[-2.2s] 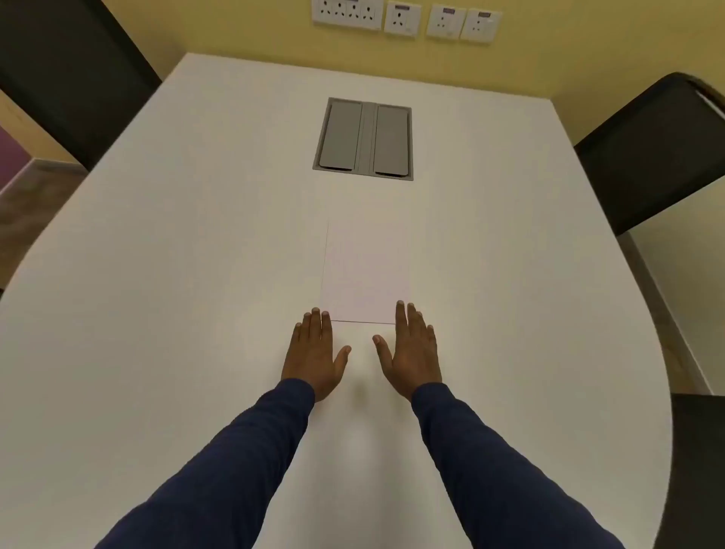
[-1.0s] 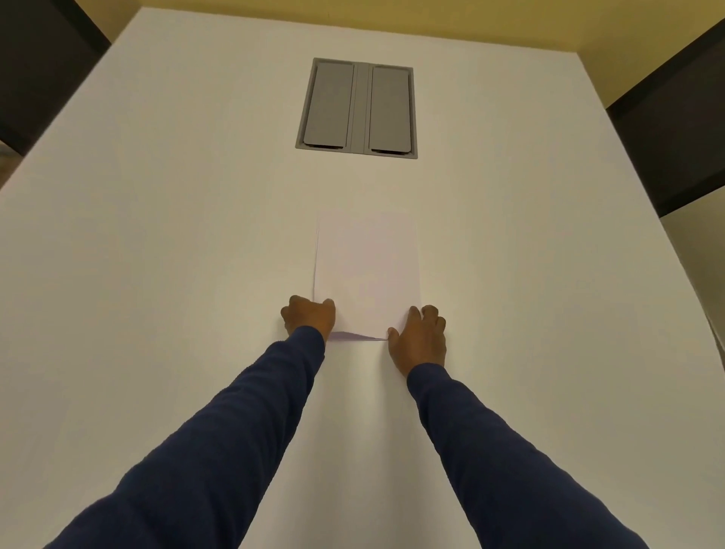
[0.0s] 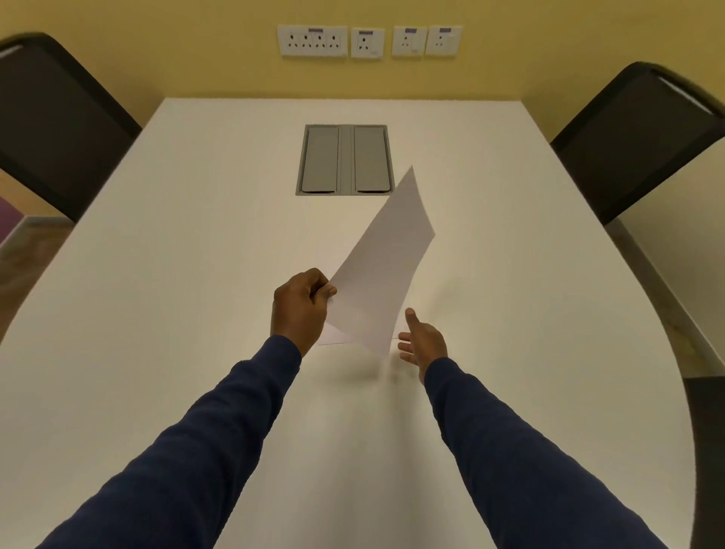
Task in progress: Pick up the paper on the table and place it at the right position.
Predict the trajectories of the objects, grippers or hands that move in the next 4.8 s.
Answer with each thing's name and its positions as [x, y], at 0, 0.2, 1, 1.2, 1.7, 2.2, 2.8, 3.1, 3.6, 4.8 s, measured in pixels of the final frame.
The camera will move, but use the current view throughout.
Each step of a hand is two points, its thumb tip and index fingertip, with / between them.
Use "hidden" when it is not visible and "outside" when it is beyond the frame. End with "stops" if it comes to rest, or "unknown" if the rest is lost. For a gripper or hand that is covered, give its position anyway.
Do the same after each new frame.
white paper sheet: [378, 267] [402, 267] [581, 421] [664, 528] outside outside outside outside outside [591, 117]
left hand: [327, 288]/[324, 298] [335, 292]/[332, 302] [458, 480]/[451, 450] outside/[524, 513] outside outside outside outside outside [576, 151]/[583, 145]
right hand: [408, 310]/[404, 327] [421, 313]/[410, 329] [683, 497]/[669, 489] outside outside unknown

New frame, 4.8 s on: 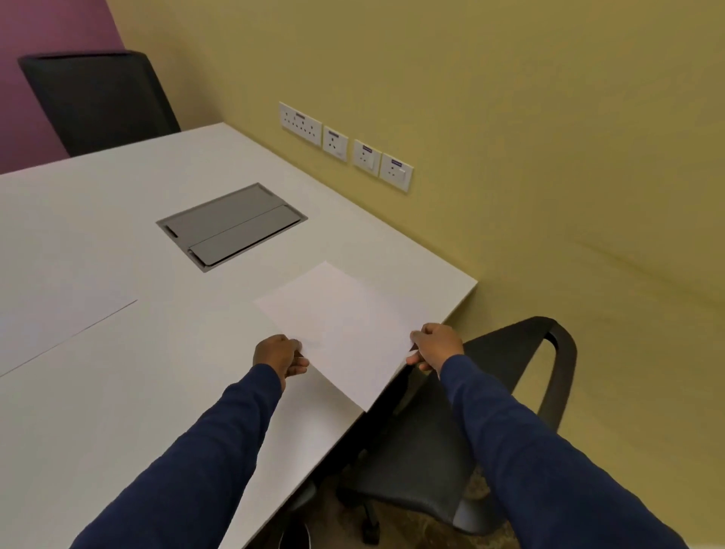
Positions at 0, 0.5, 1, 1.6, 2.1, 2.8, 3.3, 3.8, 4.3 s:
white paper sheet: [349, 328] [346, 325] [339, 318] stops
left hand: [296, 351]/[297, 350] [308, 335]/[305, 337] [330, 347]/[305, 314] [331, 342]/[305, 310] [333, 337]/[307, 303] [336, 361]/[307, 315] [347, 424]/[308, 348] [245, 530]/[222, 411] outside
right hand: [417, 338]/[418, 344] [397, 333]/[397, 335] [389, 324]/[402, 324] [362, 346]/[375, 320] [360, 339]/[378, 312] [359, 352]/[383, 314] [375, 440]/[417, 378] outside/[350, 520] outside

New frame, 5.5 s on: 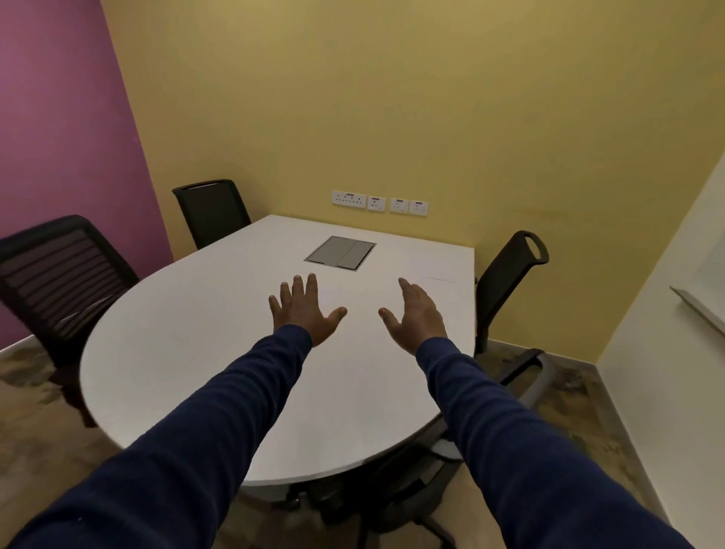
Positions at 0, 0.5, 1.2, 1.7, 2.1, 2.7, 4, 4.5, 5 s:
white paper sheet: [334, 300] [334, 300] [334, 300] [334, 300] [334, 300] [309, 308] [298, 304] [292, 278] [296, 266]
left hand: [343, 305]/[309, 272] [239, 287]/[212, 264] [245, 278]/[231, 269] [259, 294]/[254, 291] [278, 315]/[272, 307] [289, 315]/[277, 306] [265, 296]/[267, 296] [260, 268]/[263, 268] [246, 260]/[249, 255]
right hand: [383, 308]/[405, 279] [280, 292]/[302, 269] [273, 281]/[292, 270] [277, 293]/[295, 286] [289, 313]/[306, 306] [291, 324]/[308, 316] [289, 318]/[309, 312] [294, 296]/[294, 307] [295, 281]/[301, 285]

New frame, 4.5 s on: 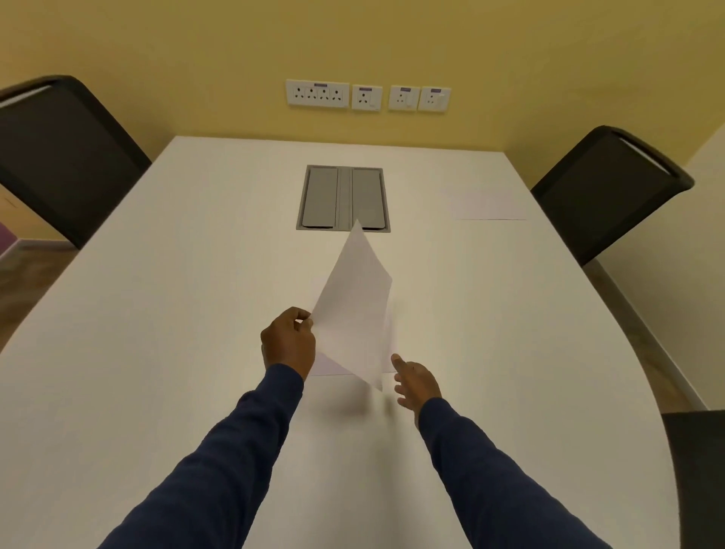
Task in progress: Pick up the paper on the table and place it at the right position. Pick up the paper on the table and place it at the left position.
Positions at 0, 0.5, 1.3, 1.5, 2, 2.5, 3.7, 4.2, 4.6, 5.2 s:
white paper sheet: [355, 308] [392, 309] [509, 395] [533, 410] [546, 433] [543, 434] [530, 428] [547, 419] stops
white paper sheet: [330, 363] [330, 363] [330, 363] [330, 363] [330, 363] [330, 363] [330, 363] [330, 363] [330, 363] [357, 313]
left hand: [303, 321]/[311, 322] [315, 355]/[322, 346] [459, 407]/[457, 409] [490, 431]/[489, 438] [519, 459]/[518, 465] [517, 458]/[517, 469] [468, 463]/[463, 474] [380, 405]/[376, 413] [348, 378]/[319, 368] [346, 345]/[306, 341]
right hand: [392, 356]/[392, 372] [432, 361]/[434, 356] [583, 397]/[586, 393] [602, 398]/[597, 397] [602, 404]/[594, 403] [598, 409]/[590, 404] [544, 463]/[546, 418] [455, 397]/[467, 363] [384, 381]/[391, 348] [372, 389]/[379, 352]

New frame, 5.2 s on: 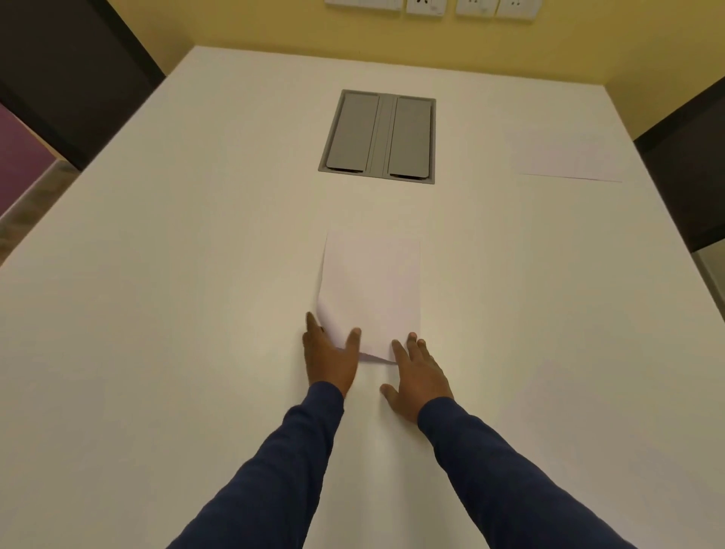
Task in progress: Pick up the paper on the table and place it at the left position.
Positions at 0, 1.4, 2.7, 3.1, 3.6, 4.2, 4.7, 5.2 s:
white paper sheet: [369, 294] [346, 298] outside hidden hidden hidden outside outside
left hand: [356, 327]/[308, 314] [273, 309]/[284, 312] unknown
right hand: [382, 381]/[398, 336] [379, 351]/[407, 309] unknown

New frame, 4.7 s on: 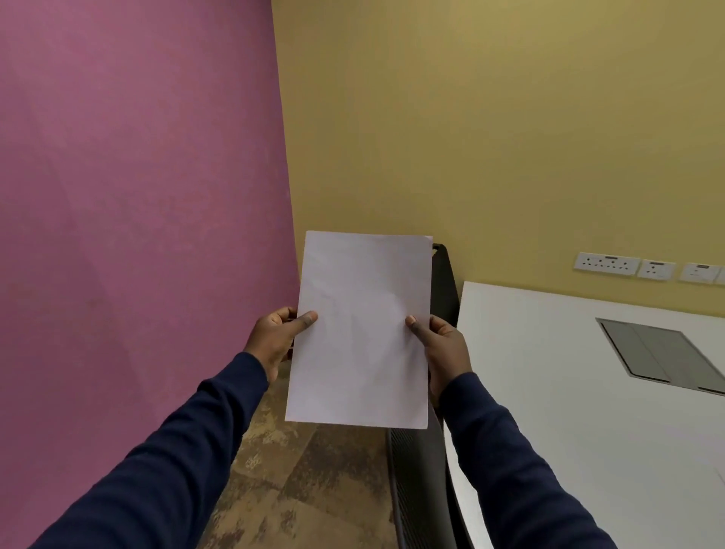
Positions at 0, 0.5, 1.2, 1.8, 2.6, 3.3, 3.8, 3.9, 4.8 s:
white paper sheet: [362, 329] [343, 267] [439, 254] [499, 284] [501, 330] [512, 332] stops
left hand: [316, 314]/[313, 316] [306, 275]/[307, 278] [410, 246]/[410, 251] [482, 271]/[478, 270] [495, 325]/[500, 316] [494, 336]/[504, 324] [496, 335]/[506, 322] [499, 335]/[510, 321] [497, 361]/[537, 344]
right hand: [409, 321]/[407, 321] [369, 267]/[370, 268] [452, 271]/[450, 271] [503, 301]/[499, 303] [503, 342]/[500, 341] [497, 345]/[515, 346] [500, 343]/[520, 343] [503, 342]/[524, 342] [490, 361]/[527, 365]

